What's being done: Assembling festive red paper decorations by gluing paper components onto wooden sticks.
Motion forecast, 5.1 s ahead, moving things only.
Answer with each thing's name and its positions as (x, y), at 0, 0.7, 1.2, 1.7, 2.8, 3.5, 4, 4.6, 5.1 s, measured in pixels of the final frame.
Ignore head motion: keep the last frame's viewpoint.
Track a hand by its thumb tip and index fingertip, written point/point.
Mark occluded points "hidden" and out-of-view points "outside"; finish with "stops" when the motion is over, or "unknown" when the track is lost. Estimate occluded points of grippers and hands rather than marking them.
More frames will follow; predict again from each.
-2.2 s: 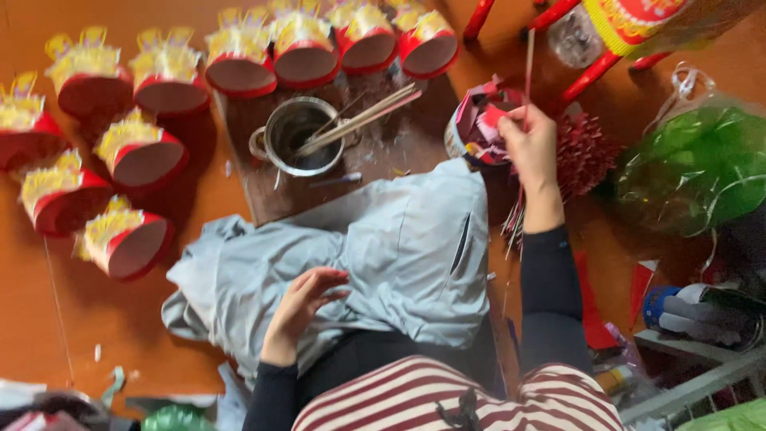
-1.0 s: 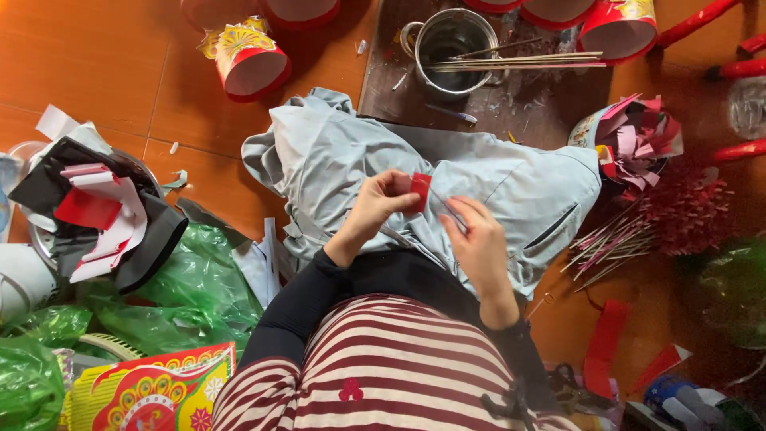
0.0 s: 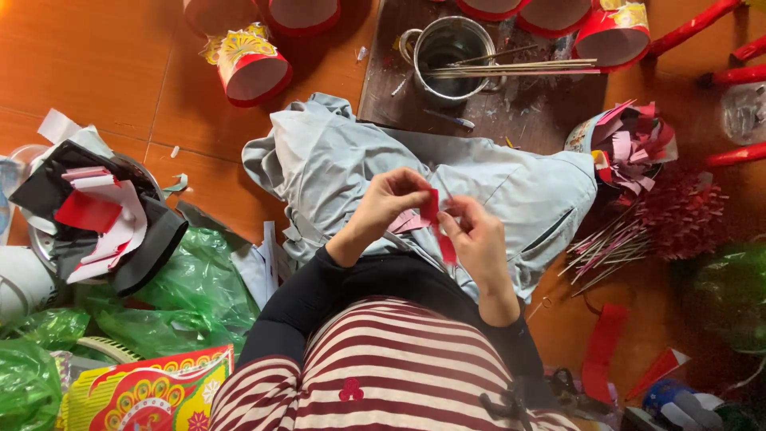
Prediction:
red fringed paper strip: (436, 219) (418, 192) (424, 195) (422, 195) (422, 196) (413, 187) (412, 177) (416, 179) (419, 173)
thin pink-tinted wooden stick: (452, 221) (443, 202) (440, 201) (497, 264) hidden (445, 209) (441, 201) stops
left hand: (425, 196)/(427, 187) (407, 173)/(412, 170) (420, 183)/(423, 182) (426, 201)/(432, 183) (420, 186)/(421, 184) (405, 168)/(408, 168) (414, 181)/(417, 168) (419, 186)/(420, 178) (424, 190)/(426, 187)
right hand: (443, 216)/(442, 208) (459, 227)/(453, 205) (439, 213)/(429, 186) (448, 218)/(430, 190) (446, 211)/(432, 189) (436, 215)/(447, 197) (445, 207)/(448, 205) stops

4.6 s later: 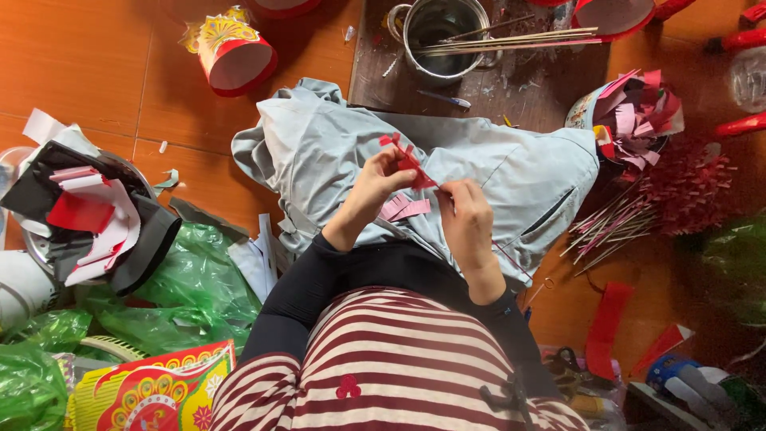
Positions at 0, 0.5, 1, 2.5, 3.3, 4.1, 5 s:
red fringed paper strip: (409, 164) (412, 158) (404, 150) (380, 138) (377, 104) (367, 88) (371, 90)
thin pink-tinted wooden stick: (437, 187) (433, 184) (430, 184) (415, 178) (411, 153) (393, 140) (394, 142)
left hand: (413, 171)/(414, 163) (419, 174)/(420, 171) (415, 170)/(414, 163) (407, 165)/(406, 165) (400, 139)/(399, 133) (379, 112)/(382, 114) (381, 115)/(380, 116)
right hand: (440, 191)/(444, 188) (435, 189)/(440, 188) (432, 192)/(440, 191) (422, 188)/(425, 187) (414, 162)/(415, 163) (443, 50)/(443, 51) (449, 58)/(448, 56)

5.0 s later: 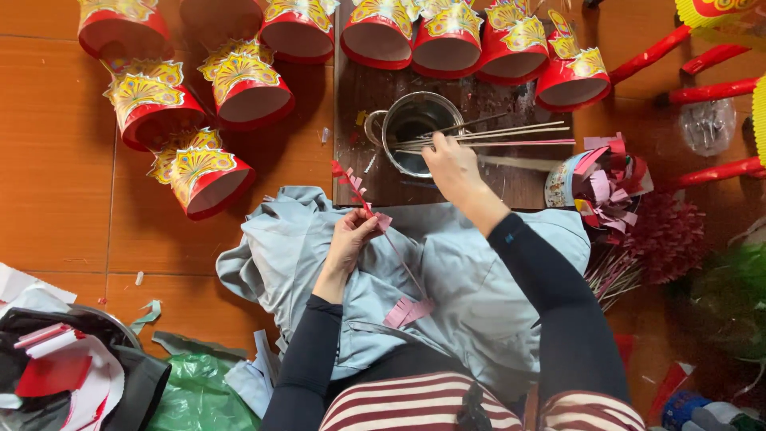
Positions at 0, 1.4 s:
red fringed paper strip: (359, 195) (409, 237)
thin pink-tinted wooden stick: (390, 242) (446, 266)
thin wooden stick: (500, 160) (556, 360)
left hand: (373, 218)/(372, 218) (435, 259)/(432, 262)
right hand: (433, 163)/(432, 161) (493, 327)/(499, 324)

